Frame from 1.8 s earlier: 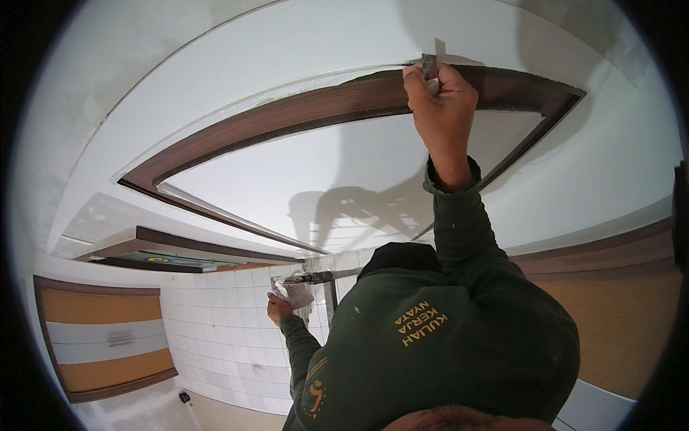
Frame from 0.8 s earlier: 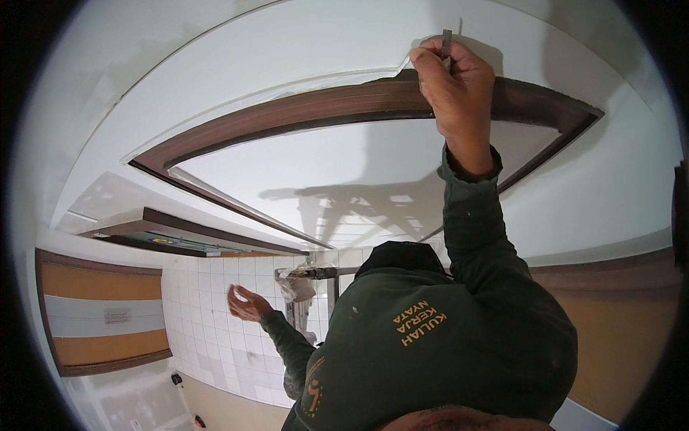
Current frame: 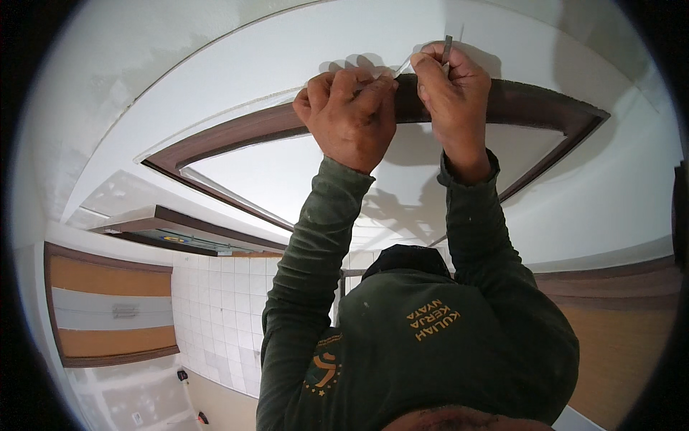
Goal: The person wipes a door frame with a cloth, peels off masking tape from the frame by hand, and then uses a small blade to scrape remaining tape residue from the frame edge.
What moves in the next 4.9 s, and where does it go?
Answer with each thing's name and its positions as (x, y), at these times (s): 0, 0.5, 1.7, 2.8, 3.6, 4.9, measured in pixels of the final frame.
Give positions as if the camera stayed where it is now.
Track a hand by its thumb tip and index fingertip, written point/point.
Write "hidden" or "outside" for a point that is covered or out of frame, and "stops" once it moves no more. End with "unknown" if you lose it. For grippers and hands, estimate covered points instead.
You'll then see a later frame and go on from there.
small metal blade: (447, 51) (450, 52) (450, 53) (451, 55) (499, 64) (519, 77)
strip of masking tape: (274, 97) (276, 96) (273, 97) (272, 97) (265, 97) (282, 79)
left hand: (386, 90)/(387, 78) (382, 79)/(382, 71) (358, 94)/(364, 82) (381, 82)/(375, 68) (349, 67)/(343, 65) (264, 48)/(257, 53)
right hand: (418, 57)/(415, 63) (417, 55)/(414, 55) (419, 57)/(415, 60) (419, 59)/(416, 61) (465, 46)/(460, 48) (482, 57)/(487, 50)

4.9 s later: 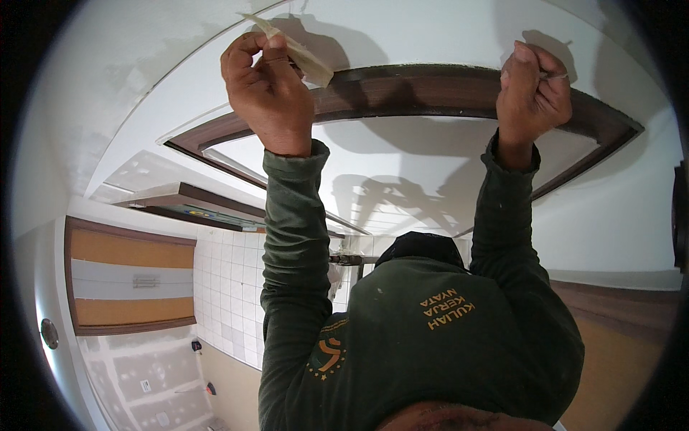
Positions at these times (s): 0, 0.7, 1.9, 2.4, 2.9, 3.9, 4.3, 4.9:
small metal blade: (554, 77) (558, 80) (566, 87) (565, 90) (563, 88) (562, 89) (566, 89) (559, 89)
strip of masking tape: (307, 62) (276, 62) (229, 70) (205, 81) (178, 103) (241, 134) (252, 133) (239, 140)
left hand: (279, 35)/(273, 39) (227, 38)/(230, 41) (153, 42)/(156, 43) (107, 53)/(117, 51) (113, 111)/(116, 104) (229, 183)/(241, 181) (247, 200)/(243, 192) (206, 167)/(221, 159)
right hand: (516, 50)/(521, 44) (521, 53)/(525, 49) (526, 54)/(530, 50) (525, 57)/(528, 55) (531, 57)/(530, 57) (528, 56)/(527, 62) (533, 55)/(526, 64) (529, 57)/(518, 72)

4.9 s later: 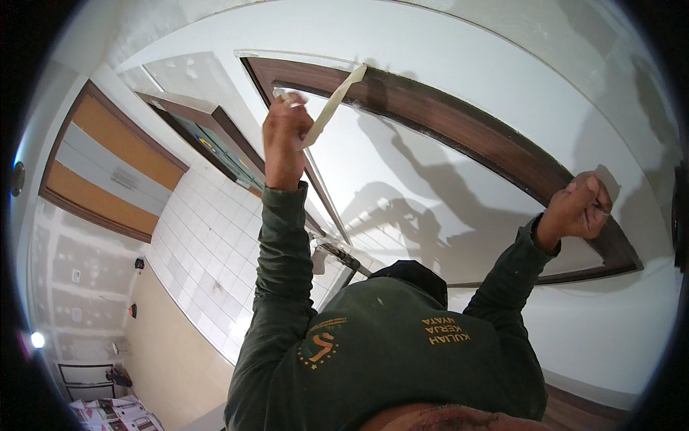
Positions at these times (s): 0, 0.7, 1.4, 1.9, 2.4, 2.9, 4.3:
strip of masking tape: (335, 100) (343, 65) (324, 49) (288, 37) (263, 34) (249, 30) (210, 34)
left hand: (290, 105)/(304, 107) (342, 64)/(338, 63) (310, 40)/(310, 35) (259, 17)/(258, 16) (224, 8)/(222, 6) (198, 6)/(202, 4) outside
right hand: (593, 177)/(579, 183) (591, 177)/(586, 178) (591, 177)/(586, 177) (588, 177)/(585, 176) (589, 179)/(587, 179) (587, 178)/(587, 179) (594, 175)/(595, 186)

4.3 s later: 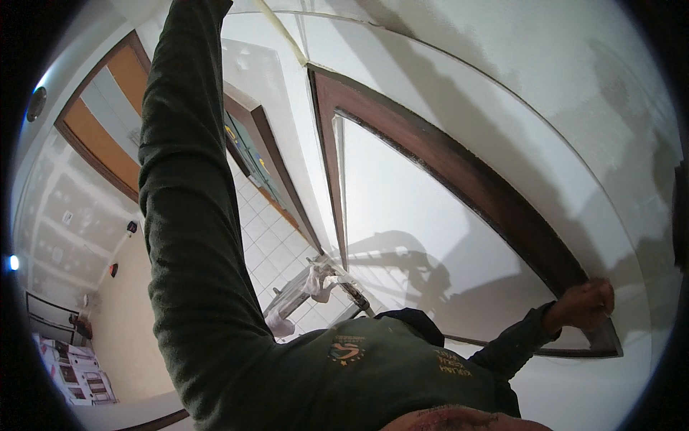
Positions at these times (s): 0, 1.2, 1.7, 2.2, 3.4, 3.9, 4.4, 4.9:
strip of masking tape: (282, 30) (290, 25) (297, 33) (323, 76) (327, 239) (334, 265) (332, 264) (338, 269)
right hand: (603, 274)/(601, 283) (610, 279)/(602, 278) (611, 284)/(603, 279) (606, 280)/(605, 282) (618, 273)/(613, 280) (615, 282)/(611, 284) (617, 288)/(609, 289) (615, 291)/(610, 290)

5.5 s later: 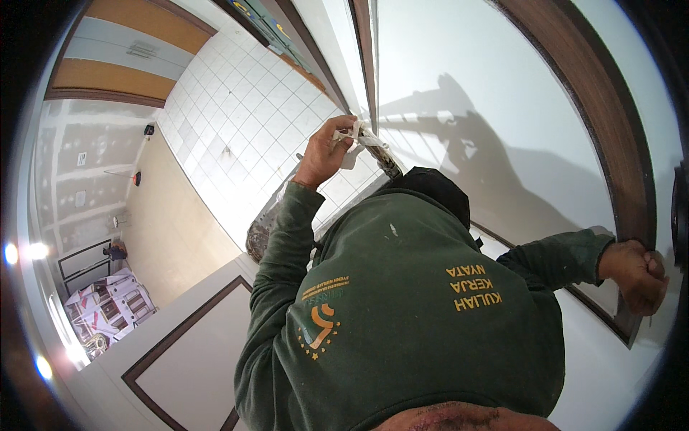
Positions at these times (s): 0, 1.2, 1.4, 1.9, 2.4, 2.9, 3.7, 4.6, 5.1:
small metal blade: (650, 319) (383, 114) (383, 122) (388, 125) (395, 129) (414, 122) outside outside outside
strip of masking tape: (361, 135) (356, 126) (354, 134) (361, 137) (367, 141) (380, 129) (364, 144) stops
left hand: (351, 139)/(352, 125) (332, 117)/(336, 114) (336, 143)/(335, 135) (346, 172)/(344, 160) (338, 188)/(334, 174) (366, 144)/(369, 122) (338, 114)/(340, 103) (323, 151)/(323, 152) (323, 151)/(324, 155)
right hand: (663, 278)/(660, 275) (374, 126)/(377, 120) (372, 127)/(377, 122) (374, 131)/(376, 127) (385, 133)/(380, 132) (400, 126)/(400, 126) outside unknown

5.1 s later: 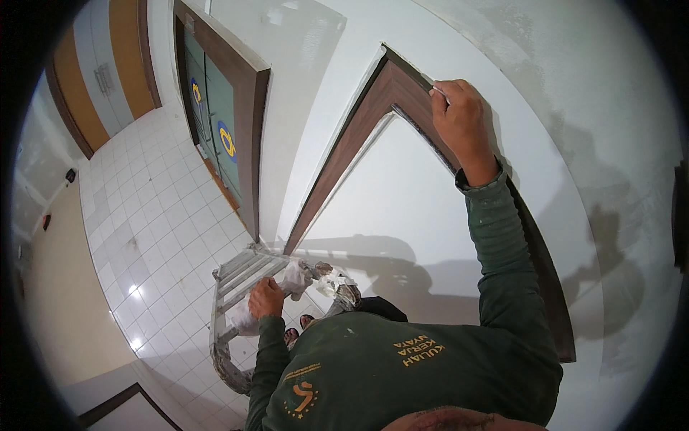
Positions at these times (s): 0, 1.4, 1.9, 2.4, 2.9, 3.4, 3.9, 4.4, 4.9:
small metal blade: (436, 87) (431, 80) (439, 157) (443, 190) (440, 190) (439, 193) (437, 195) (440, 184) (441, 144)
left hand: (271, 281)/(270, 284) (269, 280)/(267, 282) (337, 76)/(335, 71) (370, 40)/(360, 40) (369, 39)/(364, 36) (370, 39)/(376, 37) (368, 38)/(376, 38) (371, 39)/(376, 36) (361, 49)/(365, 44)
right hand: (436, 90)/(438, 86) (434, 85)/(434, 82) (452, 168)/(451, 161) (457, 199)/(456, 188) (454, 200)/(455, 188) (453, 203)/(454, 191) (451, 206)/(453, 192) (453, 192)/(453, 182) (453, 159)/(456, 145)

